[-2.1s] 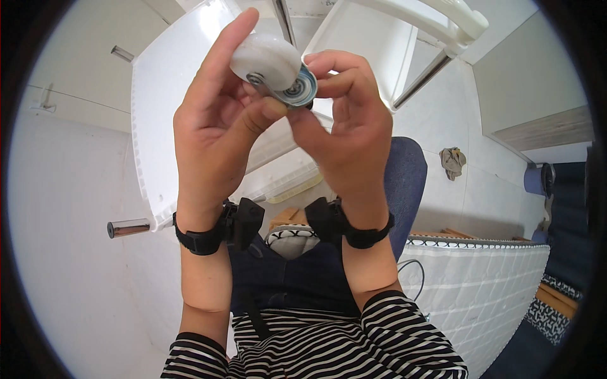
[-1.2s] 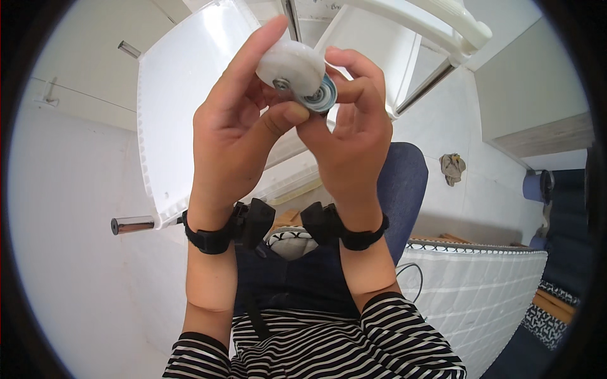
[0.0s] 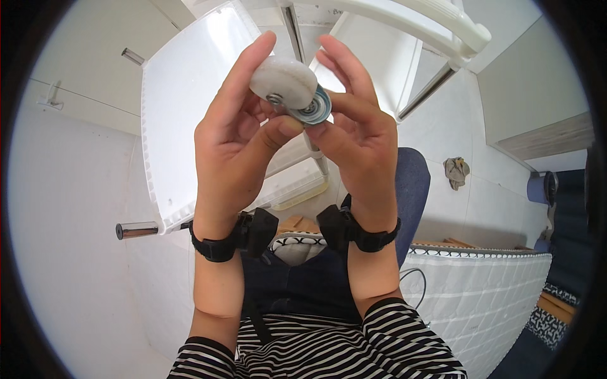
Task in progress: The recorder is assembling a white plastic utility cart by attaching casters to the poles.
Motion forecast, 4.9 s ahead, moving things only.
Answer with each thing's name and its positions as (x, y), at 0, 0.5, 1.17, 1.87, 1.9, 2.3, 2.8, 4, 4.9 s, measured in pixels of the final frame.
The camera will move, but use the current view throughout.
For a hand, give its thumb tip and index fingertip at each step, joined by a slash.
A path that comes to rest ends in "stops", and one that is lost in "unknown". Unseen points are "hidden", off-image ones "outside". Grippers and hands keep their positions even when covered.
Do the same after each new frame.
white utility cart, partly assembled: (185, 104) (185, 104) (185, 104) (185, 104) (185, 104) (219, 182) (180, 169) (163, 120) (157, 112)
white swivel caster: (290, 90) (290, 88) (290, 87) (339, 72) stops
white swivel caster: hidden hidden hidden hidden hidden (429, 323) (461, 279) (112, 242) (117, 225)
left hand: (304, 123)/(264, 41) (303, 125)/(259, 39) (301, 120)/(261, 39) (170, 237)/(181, 238) (170, 236)/(180, 233) (141, 224)/(155, 185) (145, 240)/(174, 215) (169, 242)/(152, 215) (136, 243)/(118, 224)
right hand: (305, 134)/(305, 102) (302, 125)/(317, 99) (295, 124)/(313, 109) (436, 241)/(438, 237) (445, 252)/(447, 248) (434, 317)/(433, 323) (453, 282)/(461, 274) (133, 244)/(107, 235) (133, 237)/(97, 209)

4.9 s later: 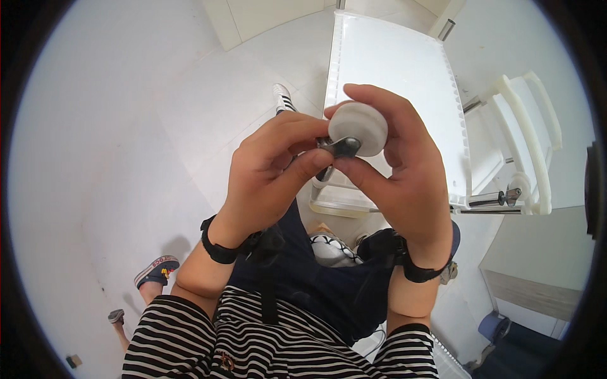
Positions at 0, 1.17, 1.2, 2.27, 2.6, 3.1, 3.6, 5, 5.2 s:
white utility cart, partly assembled: (398, 81) (403, 116) stops
white swivel caster: (355, 132) (289, 149) (286, 149) (268, 130) (272, 126) (272, 126) (286, 139) (261, 137) (264, 133)
left hand: (324, 160)/(330, 125) (317, 165)/(311, 131) (313, 162)/(308, 129) (323, 159)/(305, 96) (320, 156)/(305, 89) (320, 146)/(312, 103) (326, 167)/(319, 144) (320, 165)/(318, 173) (317, 165)/(318, 174)
right hand: (348, 157)/(351, 93) (317, 166)/(332, 149) (316, 165)/(332, 148) (314, 160)/(322, 139) (317, 163)/(318, 144) (320, 164)/(307, 140) (308, 166)/(317, 140) (307, 167)/(312, 143) (308, 165)/(317, 149)

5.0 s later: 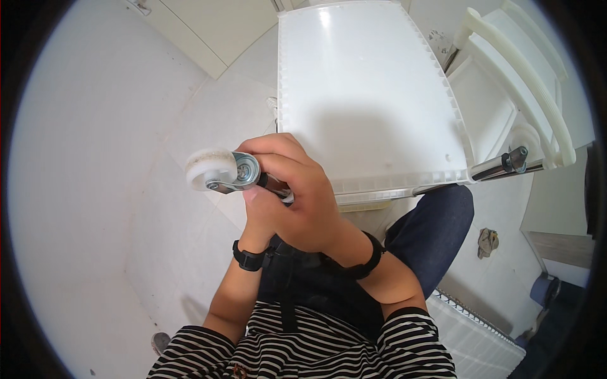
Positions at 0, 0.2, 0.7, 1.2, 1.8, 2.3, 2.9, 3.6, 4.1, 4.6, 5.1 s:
white utility cart, partly assembled: (365, 99) (365, 99) (365, 99) (365, 99) (365, 99) (365, 99) (365, 99) (377, 114) (377, 109) (365, 90) (349, 91)
white three-tier cart with handles: (507, 95) (507, 95) (507, 95) (507, 95) (507, 95) (507, 95) (507, 95) (507, 95) (507, 95) (500, 107) (528, 121)
white swivel caster: (221, 171) (228, 168) (238, 159) (236, 155) (243, 162) (233, 183) (234, 186) (246, 174) (219, 132) stops
left hand: (289, 181)/(293, 187) (284, 182)/(292, 188) (262, 172)/(274, 168) (269, 174)/(285, 175) (277, 183)/(282, 180) (283, 179)/(280, 166) (287, 170)/(277, 147) (288, 163)/(266, 137) (307, 194)/(270, 142) (272, 159)/(250, 118) (263, 153)/(247, 115)
right hand: (250, 195)/(246, 171) (249, 192)/(252, 175) (247, 189)/(245, 166) (252, 194)/(257, 173) (257, 190)/(258, 174) (256, 186)/(263, 169) (253, 189)/(238, 185) (238, 186)/(251, 176) (419, 209)/(420, 205) (494, 160)/(492, 164) (473, 158)/(469, 160)

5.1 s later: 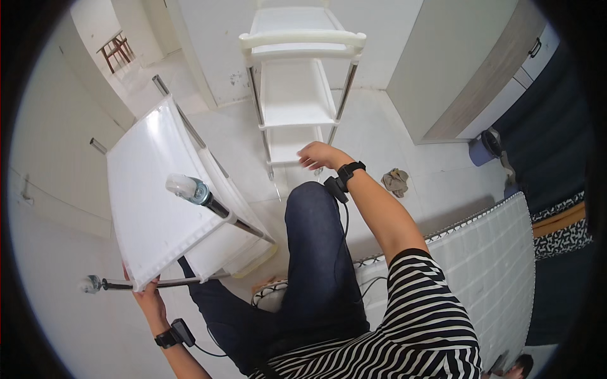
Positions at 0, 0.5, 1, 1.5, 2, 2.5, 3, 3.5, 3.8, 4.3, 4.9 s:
white utility cart, partly assembled: (163, 199) (171, 198) (199, 198) (218, 168) (235, 197) (211, 203) (195, 202) (189, 197) (188, 198) (188, 198) (178, 195)
white swivel caster: hidden hidden hidden hidden hidden (432, 328) (453, 278) (354, 157) (346, 109) (318, 116) (319, 121)
left hand: (156, 278)/(130, 259) (155, 271)/(135, 254) (139, 264)/(142, 258) (152, 222)/(146, 210) (202, 284)/(207, 269) (180, 258)/(177, 260) (160, 271)/(160, 278) (149, 267)/(154, 274) (176, 291)/(170, 296) (296, 169)/(281, 155) (317, 143)/(304, 135)
right hand: (301, 152)/(303, 154) (235, 232)/(237, 224) (232, 301)/(230, 290) (229, 311)/(214, 288) (425, 278)/(426, 276) (432, 326)/(440, 329) (450, 275)/(455, 268) (358, 161)/(355, 145) (336, 122)/(338, 105) (306, 130)/(305, 111) (306, 134)/(309, 119)

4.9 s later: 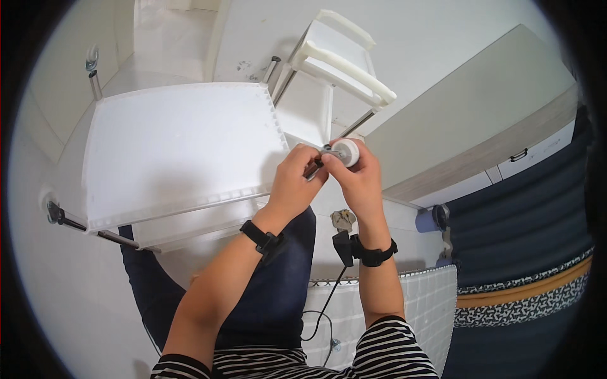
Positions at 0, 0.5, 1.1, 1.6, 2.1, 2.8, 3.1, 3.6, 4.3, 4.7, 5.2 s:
white swivel caster: (341, 153) (343, 155) (339, 153) (334, 141) (348, 143) (348, 151) (344, 150) stops
left hand: (327, 168)/(321, 157) (327, 167)/(323, 159) (330, 167)/(323, 157) (330, 163)/(324, 155) (328, 162)/(326, 155) (328, 163)/(324, 155) (337, 175)/(336, 148) (333, 163)/(330, 142) (330, 168)/(335, 143) (330, 165)/(334, 140) (328, 166)/(330, 141)
right hand: (328, 158)/(332, 146) (333, 168)/(344, 134) (325, 161)/(336, 137) (326, 155)/(337, 141) (334, 147)/(347, 127) (337, 152)/(339, 137) (329, 157)/(334, 139) (334, 158)/(337, 135) (331, 160)/(344, 134) stops

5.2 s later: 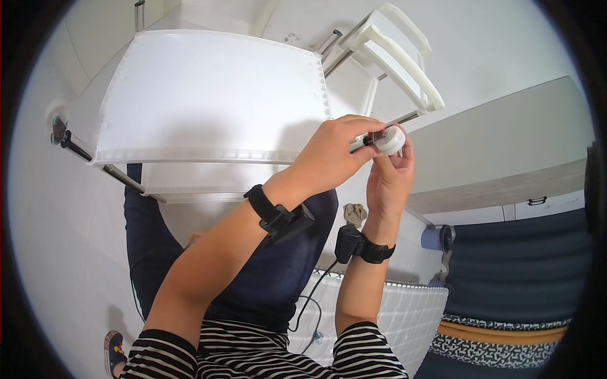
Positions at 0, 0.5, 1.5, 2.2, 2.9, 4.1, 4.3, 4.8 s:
white swivel caster: (389, 140) (388, 140) (388, 134) (388, 131) (396, 129) (383, 135) stops
left hand: (374, 151)/(382, 128) (374, 151)/(383, 126) (375, 148)/(384, 125) (364, 156)/(367, 142) (366, 157)/(370, 147) (132, 200)/(127, 191) (140, 176)/(124, 160) (170, 171)/(173, 157)
right hand: (376, 148)/(396, 126) (381, 146)/(396, 123) (378, 146)/(391, 121) (376, 148)/(394, 127) (380, 147)/(400, 131) (311, 168)/(312, 159) (311, 169)/(315, 162) (232, 250)/(236, 219)

